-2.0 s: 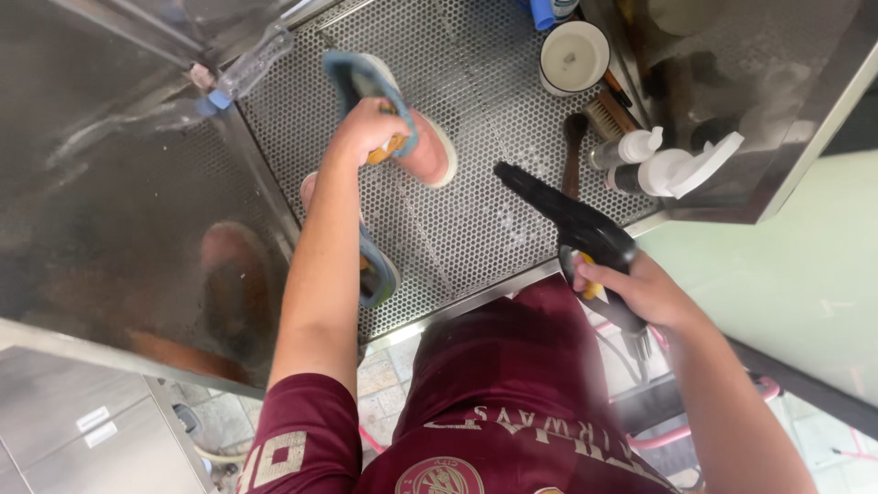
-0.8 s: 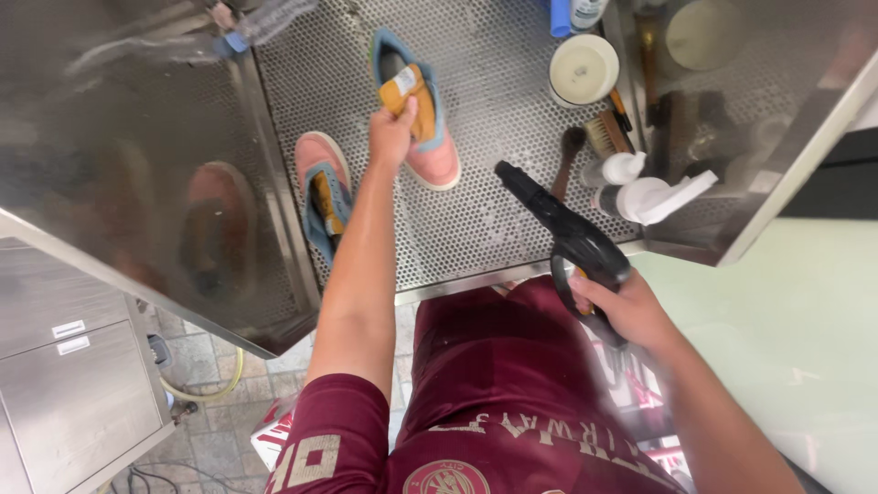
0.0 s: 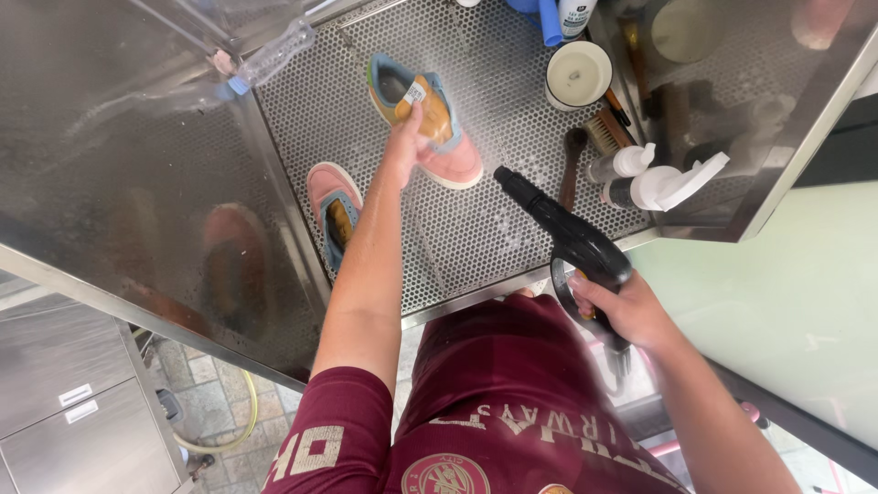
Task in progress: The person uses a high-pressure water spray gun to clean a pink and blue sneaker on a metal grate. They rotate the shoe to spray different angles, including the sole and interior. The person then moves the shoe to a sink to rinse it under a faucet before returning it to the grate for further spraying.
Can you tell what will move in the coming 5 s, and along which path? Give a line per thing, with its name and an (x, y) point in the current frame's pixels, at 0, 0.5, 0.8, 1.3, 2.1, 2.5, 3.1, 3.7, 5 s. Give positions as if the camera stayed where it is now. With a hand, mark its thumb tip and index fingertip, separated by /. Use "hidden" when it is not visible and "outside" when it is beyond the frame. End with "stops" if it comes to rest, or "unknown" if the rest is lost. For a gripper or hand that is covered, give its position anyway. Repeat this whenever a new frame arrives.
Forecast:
pink and blue sneaker: (425, 121) (423, 122) (422, 120) (421, 120) (415, 123) (401, 116) (402, 123) stops
black spray gun: (576, 242) (599, 254) (595, 247) (615, 234) (601, 238) (592, 232) (557, 230) (538, 219) (587, 199)
left hand: (417, 105)/(433, 109) (388, 99)/(428, 108) (380, 103)/(427, 104) (445, 125)/(436, 119) (447, 132)/(442, 132) (419, 136)/(416, 121) (414, 158)/(414, 147) (411, 165)/(412, 155) (410, 156)/(396, 138)
right hand: (573, 281)/(580, 286) (597, 299)/(603, 299) (593, 294)/(599, 295) (617, 275)/(603, 273) (604, 270)/(596, 279) (588, 273)/(593, 276) (553, 264)/(561, 272) (535, 255)/(546, 268) (592, 233)/(584, 246)

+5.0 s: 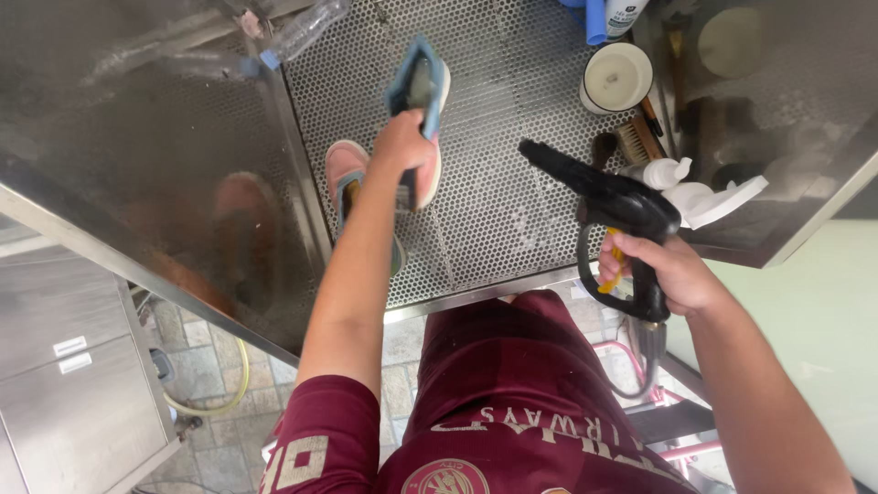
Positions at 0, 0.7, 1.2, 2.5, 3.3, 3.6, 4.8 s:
black spray gun: (615, 203) (616, 213) (609, 211) (616, 202) (587, 216) (602, 226) (619, 238)
left hand: (429, 147)/(416, 127) (440, 112)/(439, 95) (436, 108)/(438, 93) (424, 107)/(430, 105) (441, 115)/(439, 102) (437, 121)/(436, 120) (425, 129)/(446, 116)
right hand: (618, 237)/(608, 250) (620, 245)/(617, 258) (609, 243)/(614, 261) (614, 236)/(610, 247) (578, 244)/(577, 254) (595, 263)/(590, 270) (611, 278)/(605, 279)

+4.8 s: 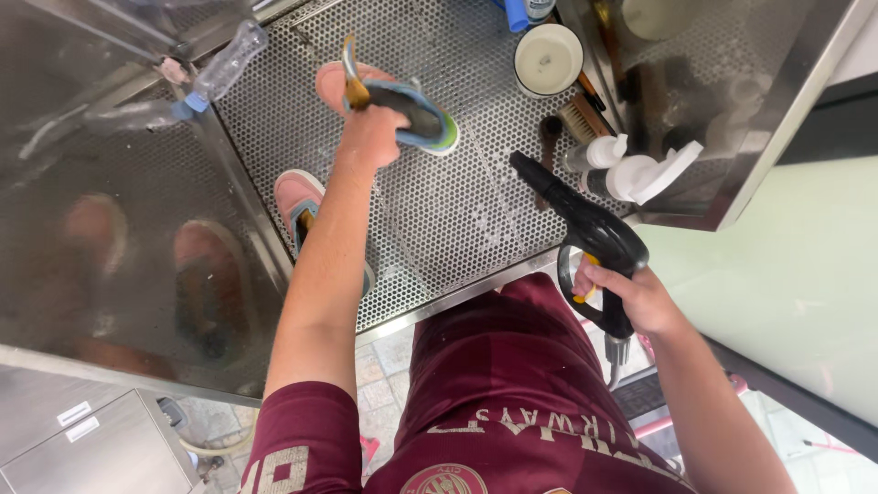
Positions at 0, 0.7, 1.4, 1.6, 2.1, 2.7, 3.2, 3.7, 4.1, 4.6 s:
pink and blue sneaker: (388, 108) (391, 117) (391, 121) (389, 123) (418, 131) (405, 146) (416, 150) stops
black spray gun: (593, 229) (590, 247) (588, 247) (584, 246) (531, 219) (503, 180) (495, 181) (500, 178) (501, 187) (502, 187)
left hand: (395, 137)/(415, 121) (449, 131)/(442, 136) (444, 127)/(441, 135) (445, 128)/(437, 149) (416, 119)/(383, 89) (416, 152)/(403, 138) (430, 203)/(419, 101) (458, 191)/(440, 126) (460, 189)/(450, 136) (461, 193)/(451, 141)
right hand: (589, 270)/(584, 270) (593, 276)/(589, 286) (586, 276)/(588, 289) (581, 280)/(573, 283) (527, 258)/(530, 259) (504, 212)/(516, 218) (499, 213)/(509, 221) (515, 214)/(516, 214) (504, 219)/(510, 221) (505, 218)/(512, 223)

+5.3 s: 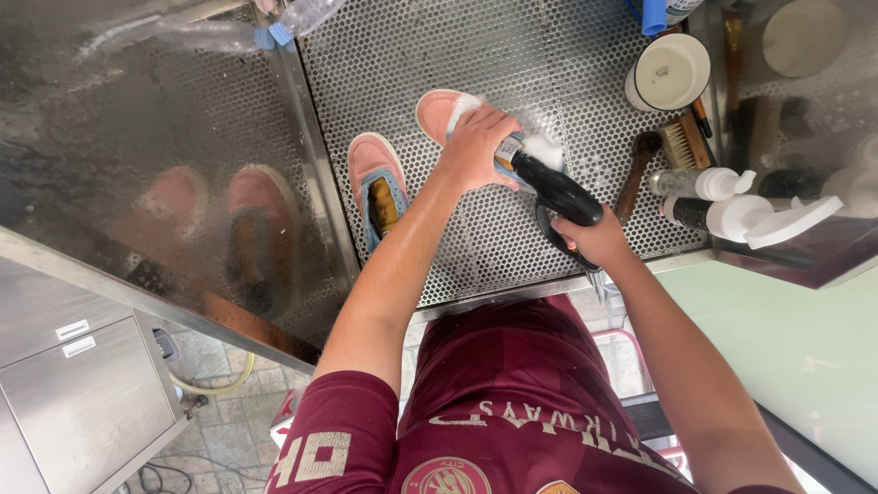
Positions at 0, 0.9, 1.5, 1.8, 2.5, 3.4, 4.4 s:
pink and blue sneaker: (477, 136) (480, 136) (476, 123) (504, 88) (462, 82) (449, 57) (453, 55)
black spray gun: (557, 191) (558, 191) (599, 229) (635, 266) (610, 247) (598, 221) (595, 215)
left hand: (515, 191)/(518, 135) (515, 192)/(519, 135) (488, 159)/(505, 106) (503, 83)/(496, 67) (429, 76)/(440, 66) (450, 114)/(427, 87) (462, 129)/(434, 99)
right hand: (555, 224)/(561, 232) (556, 225)/(561, 231) (596, 272)/(600, 260) (615, 299)/(619, 292) (596, 303)/(600, 279) (589, 258)/(593, 262) (583, 249)/(585, 256)

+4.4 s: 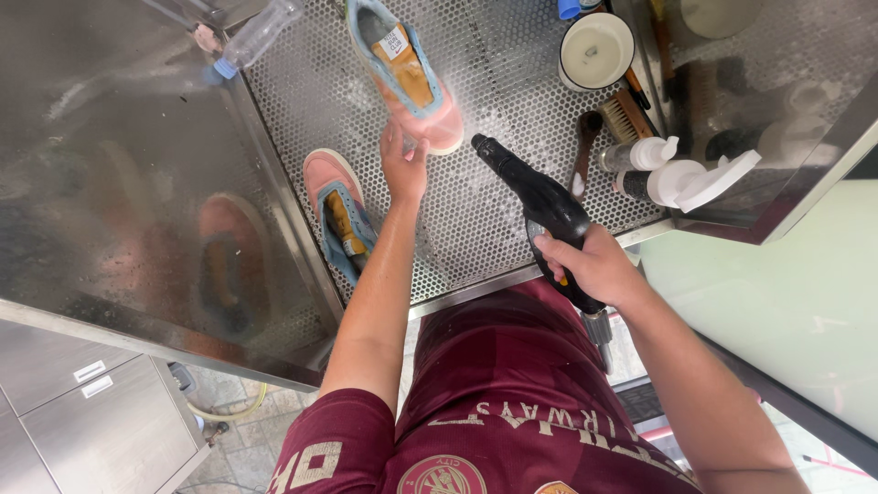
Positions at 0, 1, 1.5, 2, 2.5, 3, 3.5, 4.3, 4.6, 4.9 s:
pink and blue sneaker: (405, 73) (407, 73) (407, 74) (394, 74) (380, 98) (415, 92) (459, 77) (371, 267) (252, 429) (194, 469)
black spray gun: (547, 206) (546, 203) (540, 204) (575, 230) (581, 237) (574, 228) (575, 227) (571, 213) (478, 134) (494, 86)
left hand: (426, 141)/(395, 117) (429, 140)/(398, 116) (429, 143)/(397, 117) (379, 70)/(343, 20) (412, 107)/(395, 78) (406, 89)/(388, 71) (395, 58)/(434, 46) (389, 283)/(356, 258) (273, 444)/(250, 420) (211, 483)/(189, 481)
right hand: (540, 241)/(546, 247) (537, 235)/(542, 242) (530, 237)/(536, 246) (569, 267)/(567, 257) (572, 271)/(575, 264) (564, 268)/(578, 260) (564, 267)/(579, 256) (557, 242)/(558, 238) (485, 172)/(484, 164) (505, 109)/(527, 96)

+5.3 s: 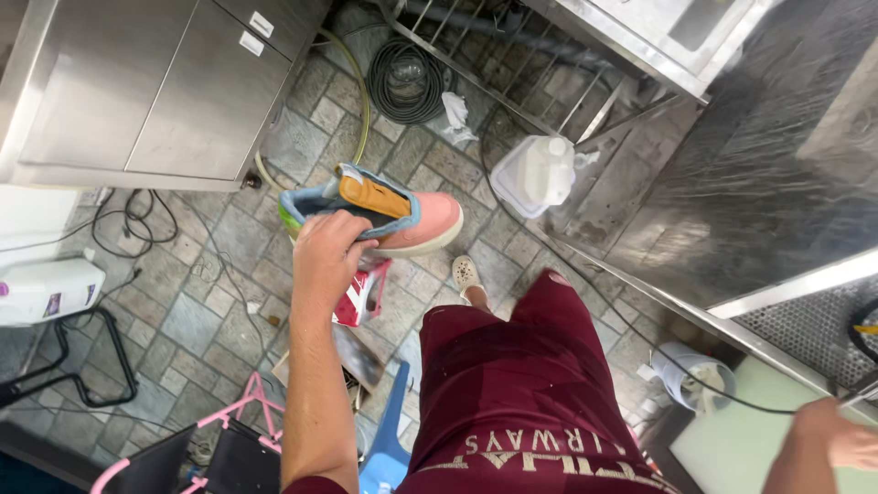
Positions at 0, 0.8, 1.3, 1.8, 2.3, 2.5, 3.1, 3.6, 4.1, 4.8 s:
pink and blue sneaker: (372, 215) (390, 195) (400, 197) (402, 192) (399, 190) (397, 189) (400, 187) (403, 187) (403, 187) (409, 191)
black sneaker with white stripes: hidden (606, 36) (665, 96) (684, 163) (659, 177) (646, 181) (641, 180) (651, 168) (666, 203) (666, 203)
black sneaker with white stripes: hidden (813, 211) (813, 211) (813, 211) (813, 211) (813, 211) (813, 211) (813, 211) (791, 173) (809, 236)
left hand: (376, 241)/(366, 228) (385, 226)/(375, 218) (387, 224)/(379, 211) (380, 217)/(375, 203) stops
right hand: (850, 381)/(857, 412) (626, 231)/(634, 212) (632, 159)/(692, 146) (691, 211)/(678, 216) (659, 211)/(639, 211) (643, 215)/(628, 213) (641, 213)/(622, 219) (650, 200)/(648, 212) (760, 209)/(723, 210) (677, 223)/(732, 213)

